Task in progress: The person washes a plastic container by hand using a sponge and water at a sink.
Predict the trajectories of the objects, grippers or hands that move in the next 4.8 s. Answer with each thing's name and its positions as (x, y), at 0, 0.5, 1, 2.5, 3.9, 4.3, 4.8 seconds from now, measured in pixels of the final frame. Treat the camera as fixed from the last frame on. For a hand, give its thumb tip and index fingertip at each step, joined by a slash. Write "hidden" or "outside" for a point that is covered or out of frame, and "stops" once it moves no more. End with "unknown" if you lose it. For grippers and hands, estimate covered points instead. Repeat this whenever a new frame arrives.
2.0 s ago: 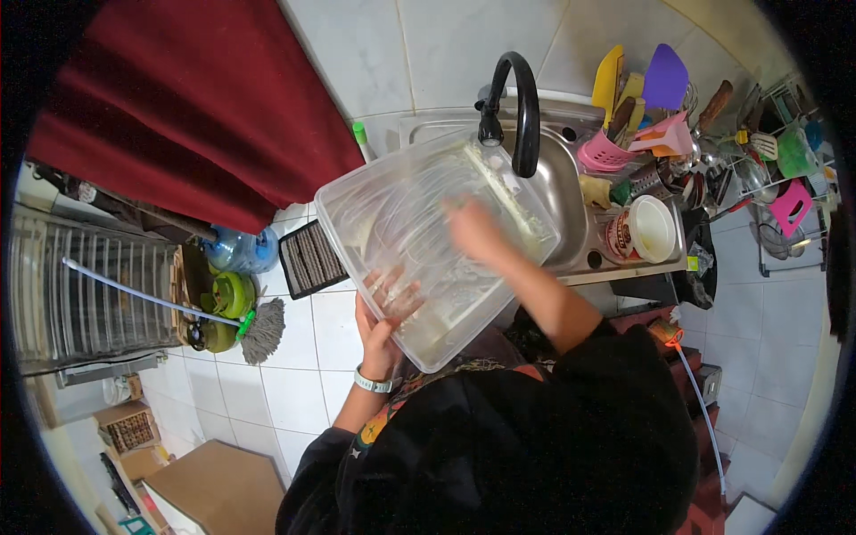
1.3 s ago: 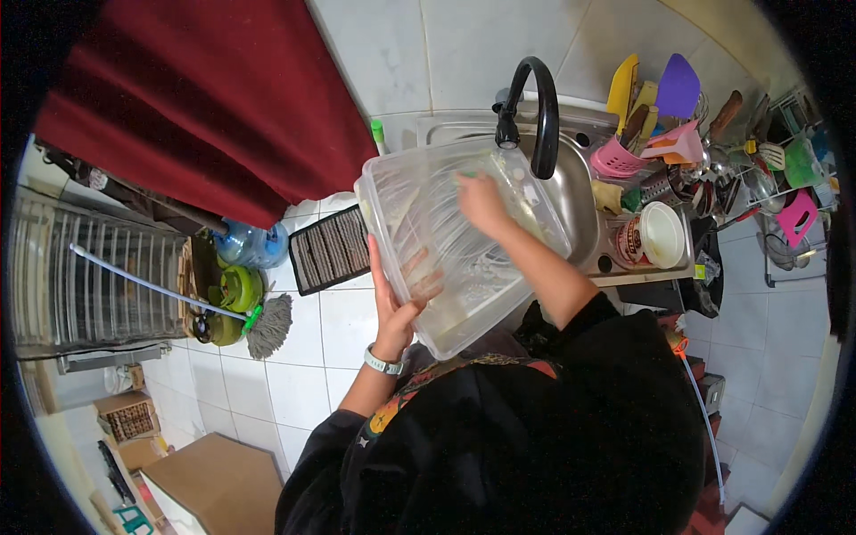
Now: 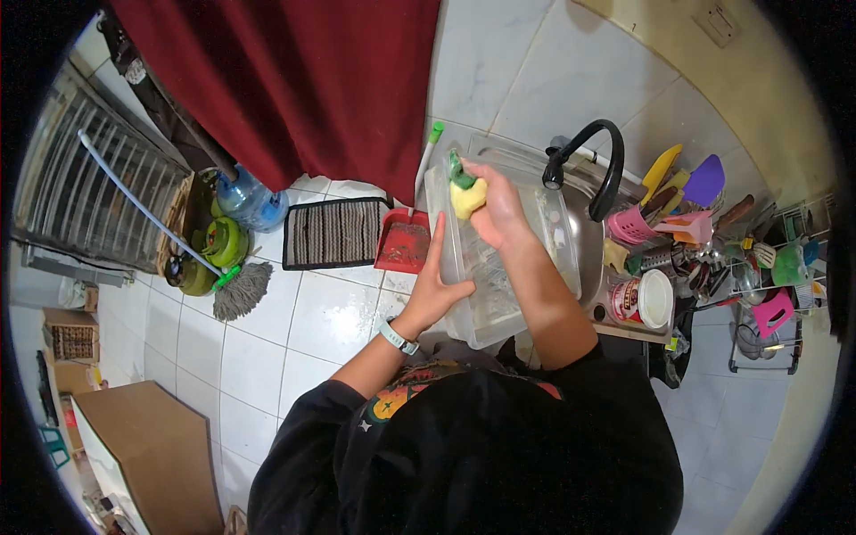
clear plastic container: (506, 243) (510, 247) (511, 247) (512, 237) (471, 223) (470, 219) (437, 188)
green and yellow sponge: (465, 191) (451, 214) (457, 207) (471, 297) (505, 282) (475, 284) (482, 288)
left hand: (472, 288)/(443, 217) (472, 292)/(443, 222) (468, 291)/(449, 219) (475, 235)/(455, 195) (395, 243)/(386, 204) (384, 219)/(384, 189) (442, 268)/(419, 227)
right hand: (475, 163)/(458, 159) (446, 195)/(431, 202) (458, 174)/(441, 180) (480, 320)/(478, 317) (512, 298)/(493, 288) (492, 300)/(475, 290) (476, 304)/(472, 293)

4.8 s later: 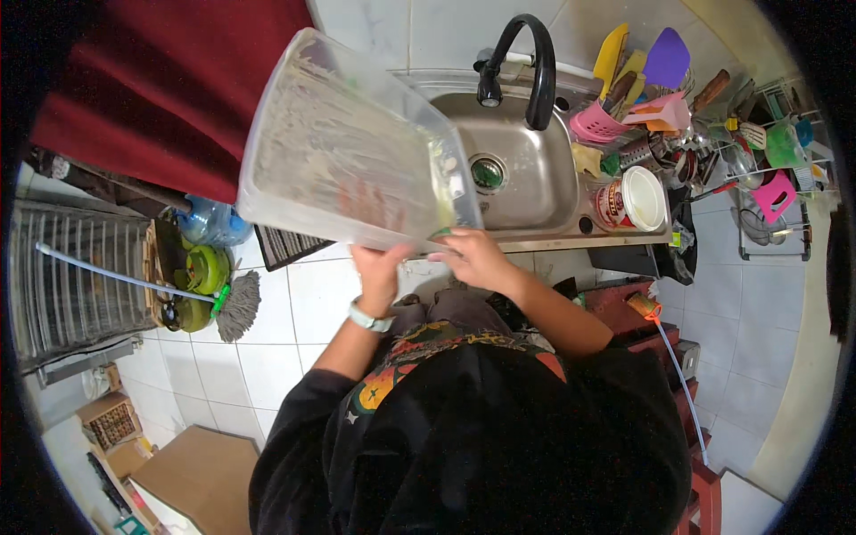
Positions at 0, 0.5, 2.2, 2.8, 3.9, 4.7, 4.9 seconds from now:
clear plastic container: (354, 150) (400, 137) (409, 123) (396, 115) (396, 142) (383, 157) (383, 156)
green and yellow sponge: (443, 237) (440, 240) (439, 235) (442, 211) (389, 227) (418, 233) (418, 248)
left hand: (384, 232)/(352, 195) (360, 181)/(361, 176) (394, 204)/(373, 178) (369, 197)/(367, 180) (366, 208)/(350, 187) (320, 206)/(330, 196) unknown
right hand: (442, 255)/(434, 245) (461, 252)/(441, 245) (431, 257)/(421, 254) (459, 220)/(445, 215) (402, 259)/(383, 236) (433, 243)/(430, 239) (412, 275)/(408, 268)

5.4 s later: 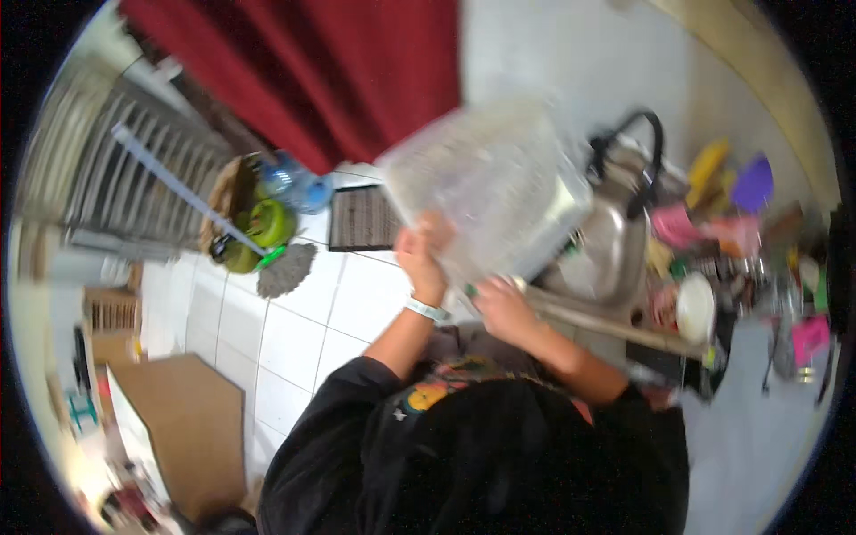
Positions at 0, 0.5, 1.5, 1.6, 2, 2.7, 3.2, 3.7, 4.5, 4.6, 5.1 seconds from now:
clear plastic container: (487, 191) (508, 187) (495, 202) (498, 203) (506, 199) (498, 198) (511, 214) (510, 218) (528, 229) (519, 226) (521, 215)
green and yellow sponge: (475, 289) (479, 250) (546, 254) (557, 254) (506, 269) (524, 265) (472, 288) (549, 267) (466, 219) (509, 213) (459, 256)
left hand: (425, 227)/(426, 224) (457, 208)/(454, 207) (476, 237)/(460, 218) (478, 238)/(462, 218) (483, 237)/(467, 220) (464, 243)/(460, 235) (452, 265)/(442, 231) (443, 256)/(433, 226) (450, 262)/(452, 236) (445, 262)/(446, 233) (444, 254)/(448, 227)
right hand: (487, 313)/(479, 304) (470, 296)/(457, 257) (551, 275)/(535, 262) (562, 272)/(547, 257) (522, 288)/(502, 274) (541, 281)/(521, 269) (488, 311)/(477, 292) (552, 279)/(544, 276) (480, 229)/(472, 208) (510, 229)/(502, 208) (478, 272)/(469, 268)

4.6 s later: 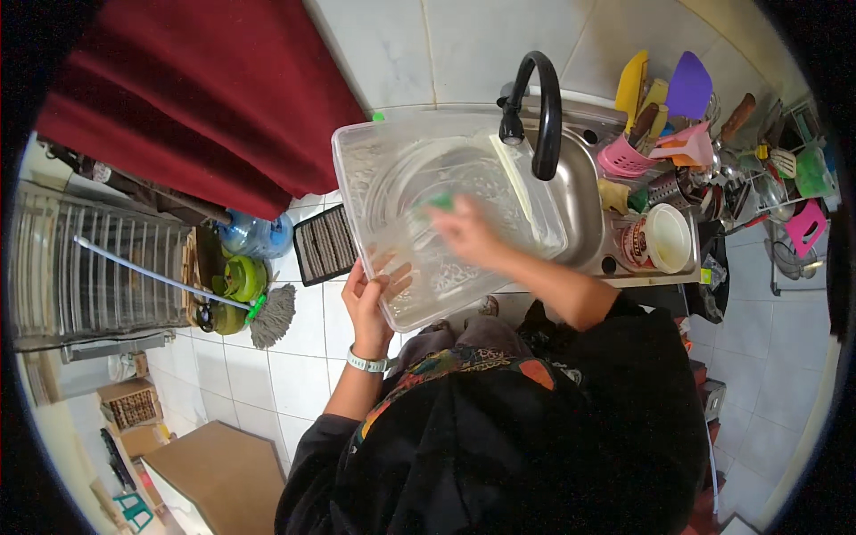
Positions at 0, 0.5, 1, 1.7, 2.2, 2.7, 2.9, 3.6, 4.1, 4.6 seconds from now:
clear plastic container: (444, 217) (443, 205) (450, 227) (492, 245) (476, 258) (343, 213) (336, 207) (458, 226) (493, 218) (505, 218)
green and yellow sponge: (437, 205) (396, 265) (531, 256) (579, 227) (592, 232) (667, 214) (630, 216) (653, 244) (641, 230) (621, 207)
left hand: (379, 277)/(376, 247) (377, 269)/(376, 240) (341, 235)/(336, 215) (369, 140)/(356, 195) (391, 280)/(350, 208) (201, 301)/(203, 268) (212, 273)/(226, 246) (351, 203)/(375, 201) (414, 189)/(430, 190) (467, 239)/(444, 215)
right hand: (444, 220)/(428, 202) (420, 274)/(409, 272) (524, 291)/(508, 268) (579, 275)/(571, 261) (587, 294)/(583, 264) (666, 213)/(661, 209) (631, 211)/(627, 207) (651, 238)/(646, 230) (630, 236)/(629, 225) (623, 212)/(624, 197)

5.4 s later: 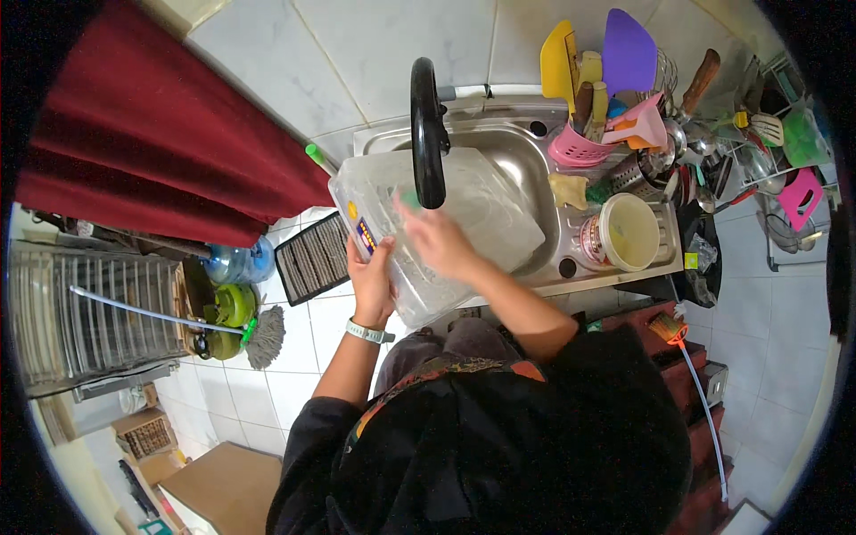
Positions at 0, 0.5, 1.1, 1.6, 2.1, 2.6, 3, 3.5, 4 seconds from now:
clear plastic container: (435, 230) (435, 230) (432, 229) (432, 228) (434, 226) (428, 232) (421, 235) (433, 248) (439, 232)
green and yellow sponge: (409, 201) (403, 204) (396, 207) (403, 248) (426, 243) (423, 164) (490, 167) (475, 188) (443, 230)
left hand: (391, 239)/(372, 222) (395, 243)/(370, 222) (367, 237)/(362, 225) (359, 233)/(367, 223) (354, 228)/(369, 222) (349, 243)/(367, 234) (335, 250)/(352, 241) (332, 238)/(356, 229) (345, 214)/(368, 205)
right hand: (419, 224)/(408, 200) (442, 165)/(441, 164) (401, 228)/(388, 202) (408, 269)/(385, 242) (435, 261)/(426, 227) (413, 184)/(412, 168) (473, 175)/(476, 164) (498, 200)/(500, 200) (446, 262)/(434, 246)

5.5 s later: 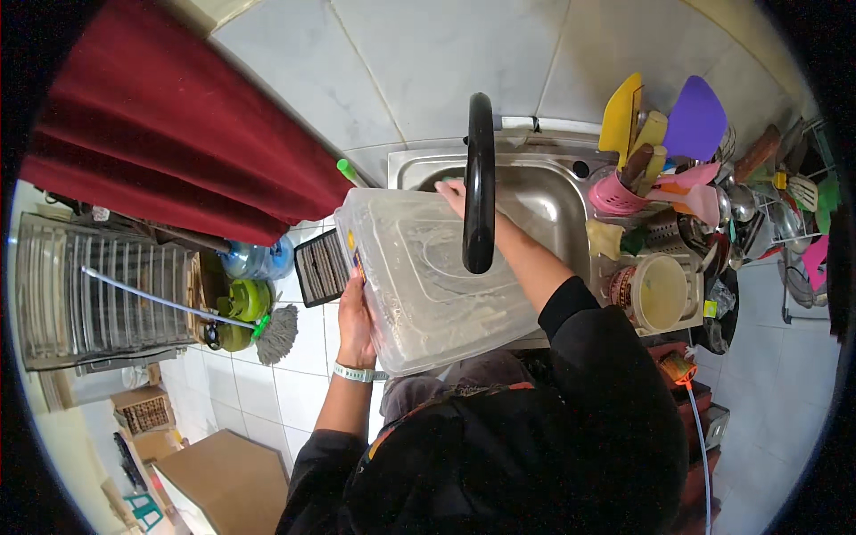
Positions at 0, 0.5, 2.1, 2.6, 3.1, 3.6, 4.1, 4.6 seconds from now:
clear plastic container: (435, 277) (443, 274) (278, 299) (378, 316) (448, 290) (454, 313) (445, 294) (438, 294)
green and yellow sponge: (451, 182) (342, 208) (411, 288) (492, 251) (513, 221) (481, 215) (399, 340) (398, 330)
left hand: (356, 274)/(375, 261) (357, 264)/(382, 259) (200, 346)/(222, 327) (276, 361)/(288, 323) (380, 349)/(357, 310) (391, 362)/(364, 315) (387, 350)/(360, 310) (378, 349)/(351, 307)
right hand: (440, 189)/(443, 194) (335, 223)/(350, 226) (397, 324)/(396, 257) (484, 276)/(479, 242) (500, 246)/(495, 229) (469, 234)/(458, 216) (405, 357)/(401, 356) (428, 321)/(416, 316)

